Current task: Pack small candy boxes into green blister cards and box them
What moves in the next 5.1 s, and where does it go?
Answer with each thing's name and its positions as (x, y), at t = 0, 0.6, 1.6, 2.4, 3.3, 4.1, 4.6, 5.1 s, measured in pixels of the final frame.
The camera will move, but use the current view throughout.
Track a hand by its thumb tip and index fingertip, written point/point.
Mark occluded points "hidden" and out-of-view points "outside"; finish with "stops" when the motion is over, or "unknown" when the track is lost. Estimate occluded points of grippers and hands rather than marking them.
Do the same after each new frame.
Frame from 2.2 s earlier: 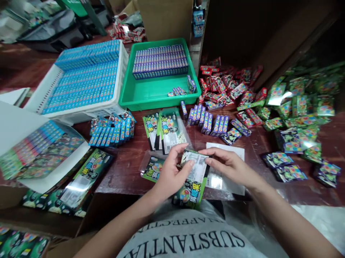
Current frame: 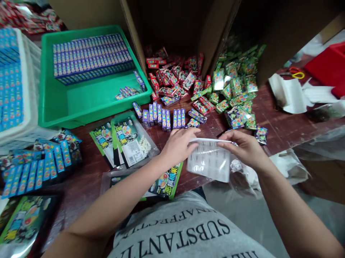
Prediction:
green candy card in clear sleeve: (168, 179) (168, 179) (168, 179) (167, 178) (154, 200) (100, 201) (89, 239) (109, 240)
left hand: (199, 147)/(202, 132) (200, 137)/(198, 133) (201, 139)/(199, 143) (176, 149)/(175, 139) (156, 170)/(155, 160) outside/(17, 257) (65, 241)/(41, 224) (78, 246)/(66, 232)
right hand: (218, 145)/(220, 143) (227, 141)/(225, 143) (232, 143)/(228, 144) (223, 140)/(226, 124) (160, 165)/(149, 142) (113, 185)/(118, 162) (76, 214)/(21, 202) (100, 217)/(81, 193)

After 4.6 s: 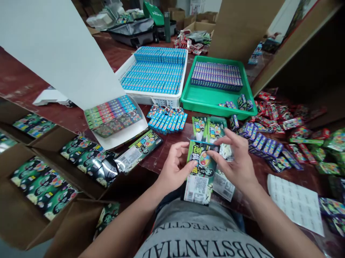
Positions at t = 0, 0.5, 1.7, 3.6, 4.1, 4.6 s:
green candy card in clear sleeve: (201, 173) (200, 186) (193, 188) (133, 151) stops
green candy card in clear sleeve: (222, 183) (222, 183) (222, 183) (222, 183) (222, 183) (215, 174)
left hand: (197, 163)/(190, 144) (195, 172)/(192, 159) (192, 168)/(189, 164) unknown
right hand: (210, 152)/(226, 127) (213, 166)/(222, 143) (203, 167)/(202, 164) unknown

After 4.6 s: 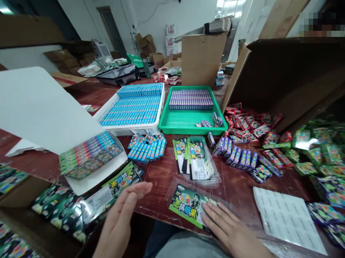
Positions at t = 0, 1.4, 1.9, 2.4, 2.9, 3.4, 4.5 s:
green candy card in clear sleeve: (193, 206) (173, 203) (175, 186) (170, 194) (172, 191) (171, 187) (160, 198)
small purple candy box: (211, 140) (211, 140) (211, 140) (211, 140) (211, 140) (211, 140) (204, 137)
left hand: (137, 195)/(144, 190) (182, 214)/(187, 193) (169, 166)/(167, 165) (161, 176)/(156, 163) (163, 173)/(166, 172) (167, 167)/(167, 168) (166, 179)/(168, 178)
right hand: (214, 238)/(201, 224) (191, 196)/(192, 203) (180, 176)/(180, 178) (179, 170)/(179, 158) (181, 170)/(178, 168) (178, 165)/(179, 166) (205, 137)/(207, 133)

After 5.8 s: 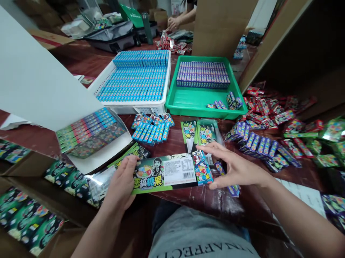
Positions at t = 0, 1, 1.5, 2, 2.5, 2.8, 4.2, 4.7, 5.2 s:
green candy card in clear sleeve: (163, 173) (174, 172) (179, 174) (178, 186) (184, 182) (191, 174) hidden (194, 163) (181, 180)
small blue candy box: (201, 167) (214, 163) (212, 175) (207, 186) hidden hidden hidden hidden hidden
small purple candy box: (231, 186) (231, 186) (231, 186) (229, 178) (232, 186) (247, 177) hidden hidden hidden
small green candy box: hidden hidden hidden hidden hidden hidden (300, 128) (244, 162) (238, 171)
small red candy box: hidden hidden hidden hidden hidden hidden (298, 140) (263, 173) (257, 175)
left hand: (139, 157)/(139, 160) (153, 155)/(151, 159) (163, 157)/(159, 156) (166, 173)/(158, 170) (174, 165)/(165, 165) (183, 156)/(173, 156) unknown
right hand: (214, 190)/(198, 149) (222, 188)/(220, 148) (216, 196)/(210, 152) (228, 193)/(225, 162) (231, 206)/(224, 167) (242, 200)/(236, 164) (308, 134)/(298, 123) (260, 171)/(256, 161) (236, 180)/(236, 154)

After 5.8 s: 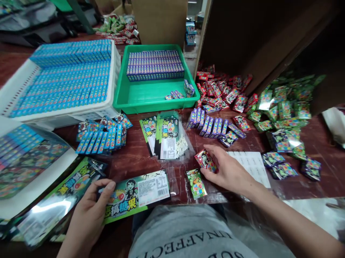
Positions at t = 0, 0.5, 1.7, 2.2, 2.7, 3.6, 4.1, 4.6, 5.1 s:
green candy card in clear sleeve: (136, 195) (121, 207) (143, 198) (147, 198) (157, 185) (186, 188) (196, 191) (218, 183) (227, 186)
small green candy box: (196, 183) (195, 189) (183, 191) (184, 192) (187, 173) hidden hidden hidden hidden
small red candy box: (206, 161) (180, 182) hidden hidden hidden hidden hidden hidden hidden
left hand: (119, 183)/(113, 184) (101, 197)/(94, 199) (128, 186)/(123, 187) (131, 183)/(126, 187) (128, 178)/(125, 181) (172, 175)/(163, 161) (183, 163)/(181, 159) (218, 156)/(214, 158) (232, 165)/(226, 167)
right hand: (203, 169)/(201, 147) (191, 209)/(180, 173) (185, 223)/(176, 170) (190, 211)/(179, 179) (183, 195)/(185, 165) (192, 164)/(196, 142) (209, 166)/(206, 157) (229, 159)/(226, 161) (252, 170)/(244, 167)

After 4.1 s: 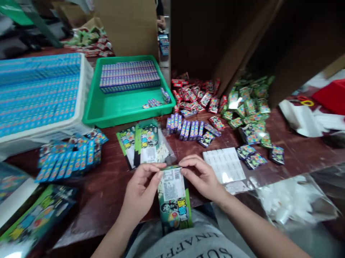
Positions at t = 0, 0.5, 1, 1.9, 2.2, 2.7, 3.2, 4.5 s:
green candy card in clear sleeve: (174, 199) (194, 187) (203, 188) (201, 192) (197, 194) (192, 196) (143, 189) outside
left hand: (161, 173)/(158, 169) (194, 160)/(190, 163) (206, 166)/(203, 169) (206, 168)/(205, 166) (200, 172)/(199, 166) (202, 179)/(194, 167) (120, 196)/(109, 184) outside
right hand: (186, 172)/(181, 163) (203, 162)/(202, 163) (224, 168)/(218, 166) (228, 159)/(219, 146) (208, 169)/(199, 151) (199, 172)/(201, 146) (197, 171)/(198, 175) (17, 257)/(48, 217)

